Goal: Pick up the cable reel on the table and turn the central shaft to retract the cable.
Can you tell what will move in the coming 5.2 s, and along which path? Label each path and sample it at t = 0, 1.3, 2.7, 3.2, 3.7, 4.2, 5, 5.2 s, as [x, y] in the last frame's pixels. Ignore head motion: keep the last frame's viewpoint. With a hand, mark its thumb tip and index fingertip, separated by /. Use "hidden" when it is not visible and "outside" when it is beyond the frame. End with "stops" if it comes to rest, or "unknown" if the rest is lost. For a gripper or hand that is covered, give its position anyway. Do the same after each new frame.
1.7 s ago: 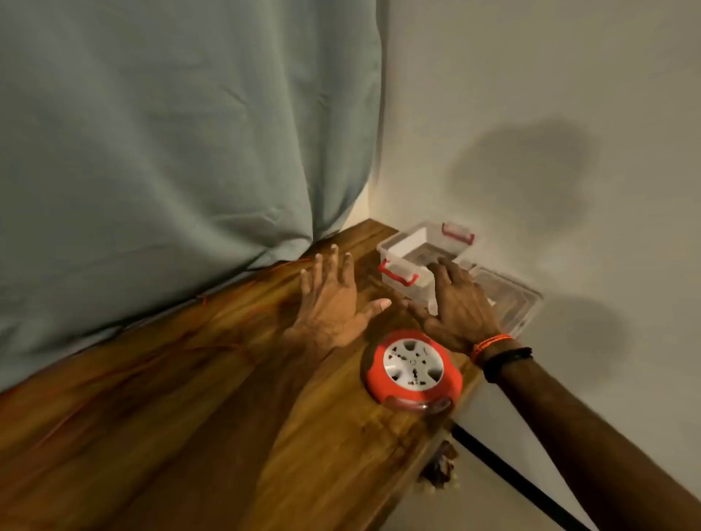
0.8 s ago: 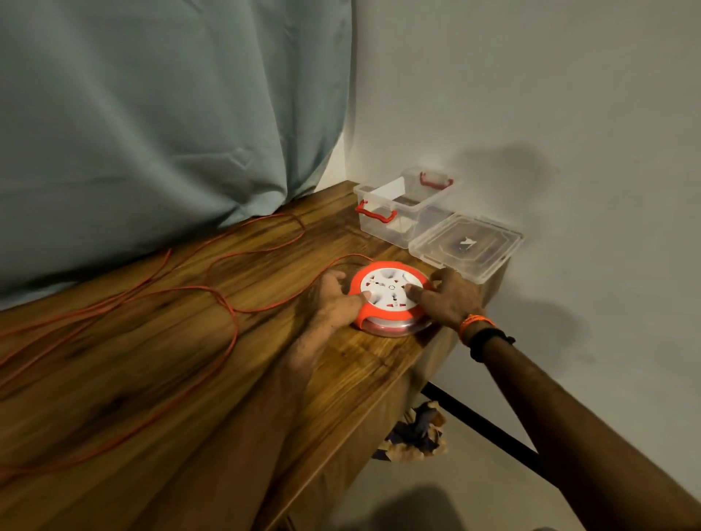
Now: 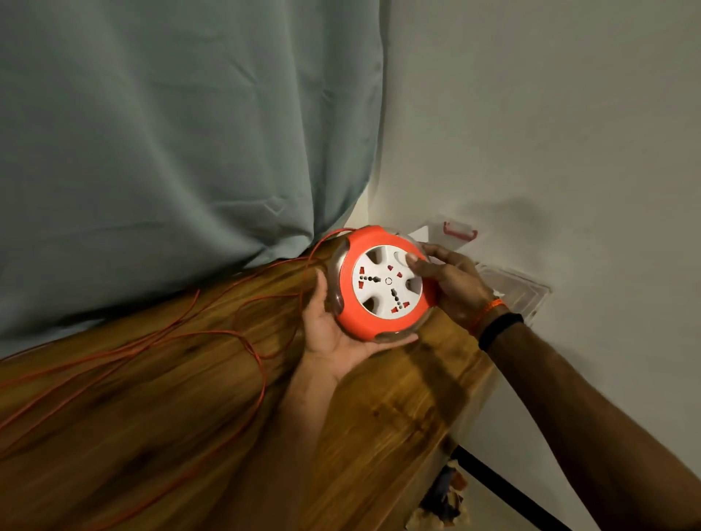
orange and white cable reel: [382, 284] [365, 281] [373, 277] stops
left hand: [331, 268]/[384, 273] [336, 263]/[377, 256] [347, 262]/[381, 248] [344, 263]/[379, 251] [355, 266]/[385, 254] [348, 263]/[382, 254] stops
right hand: [407, 261]/[404, 252] [363, 295]/[356, 249] [368, 260]/[387, 267] [383, 293]/[375, 248] [390, 273]/[398, 287] [385, 296]/[377, 248] [385, 255]/[399, 281] [384, 283]/[388, 245]

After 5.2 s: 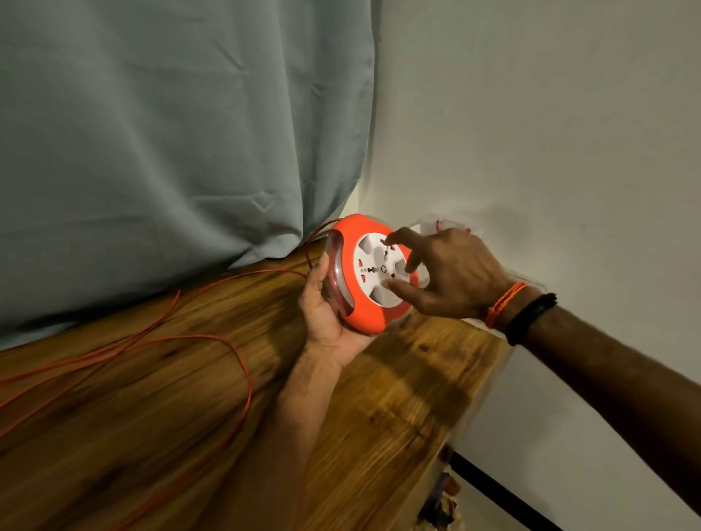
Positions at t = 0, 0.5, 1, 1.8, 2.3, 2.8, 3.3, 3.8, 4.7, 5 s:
left hand: [342, 255]/[377, 246] [352, 256]/[383, 246] [346, 259]/[382, 249] [354, 256]/[385, 247] [347, 259]/[386, 247] [356, 257]/[393, 246] [354, 258]/[387, 249] [362, 261]/[397, 246] [353, 258]/[390, 242] [360, 257]/[391, 242]
right hand: [382, 277]/[386, 236] [381, 273]/[395, 268] [383, 267]/[395, 239] [387, 252]/[387, 269] [374, 285]/[373, 231] [385, 250]/[384, 261] [380, 286]/[382, 236] [389, 253]/[388, 264] [381, 280]/[387, 247] [388, 251]/[384, 260]

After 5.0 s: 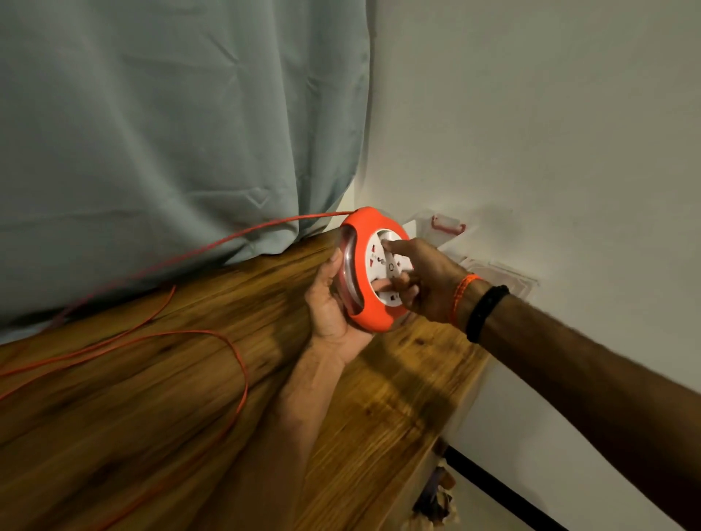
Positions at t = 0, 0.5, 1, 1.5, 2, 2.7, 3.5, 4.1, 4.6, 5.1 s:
right hand: [384, 245]/[380, 254] [371, 270]/[378, 234] [382, 243]/[382, 257] [379, 257]/[394, 237] [373, 243]/[387, 256] [376, 268]/[385, 234] [394, 248]/[393, 266] [373, 276]/[376, 230] [396, 248]/[395, 267] [372, 275]/[379, 231]

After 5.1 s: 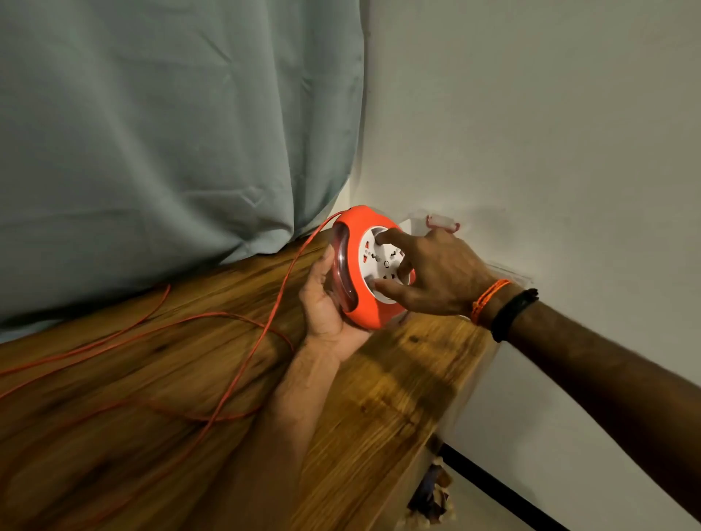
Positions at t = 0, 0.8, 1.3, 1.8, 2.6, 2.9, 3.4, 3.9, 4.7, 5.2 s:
right hand: [367, 273]/[373, 229] [391, 242]/[404, 268] [364, 267]/[375, 223] [387, 251]/[386, 261] [367, 276]/[371, 233] [383, 244]/[381, 254] [378, 278]/[379, 228] [378, 239]/[387, 257] [373, 279]/[374, 226] [385, 249]/[386, 257]

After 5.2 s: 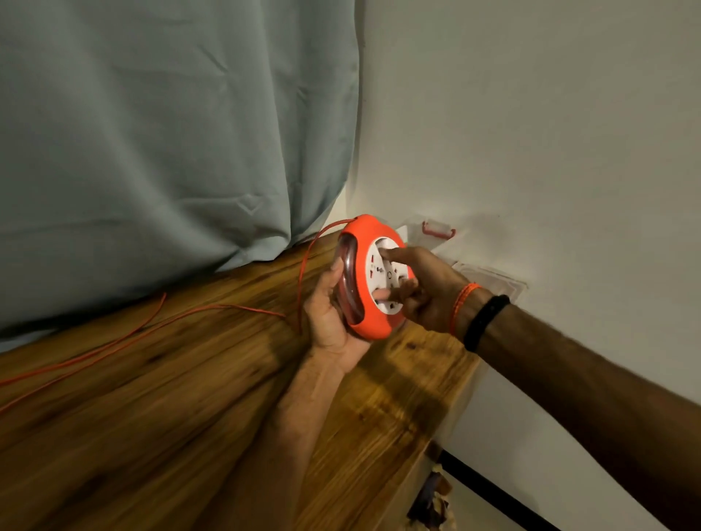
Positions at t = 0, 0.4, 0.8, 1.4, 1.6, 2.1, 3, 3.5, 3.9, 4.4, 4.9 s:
left hand: [358, 259]/[383, 247] [341, 254]/[366, 243] [349, 261]/[380, 245] [350, 258]/[384, 243] [347, 259]/[377, 246] [341, 260]/[380, 246] [340, 261]/[376, 250] [345, 260]/[383, 246] [355, 260]/[390, 243] [342, 259]/[375, 247] [356, 262]/[385, 245]
right hand: [382, 256]/[382, 264] [386, 249]/[398, 259] [369, 286]/[371, 238] [378, 257]/[384, 275] [385, 256]/[403, 251] [371, 291]/[358, 241] [384, 279]/[388, 239] [374, 289]/[366, 243] [390, 256]/[389, 278] [376, 293]/[368, 239] [377, 251]/[387, 274]

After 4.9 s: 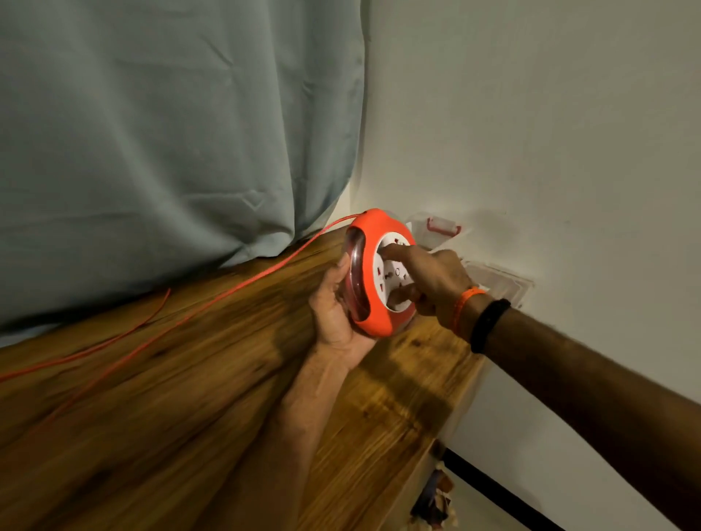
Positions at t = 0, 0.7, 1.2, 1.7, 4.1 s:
right hand: [382, 247]/[392, 270] [386, 292]/[376, 238] [378, 248]/[391, 258] [388, 259]/[406, 248] [392, 255]/[401, 267]

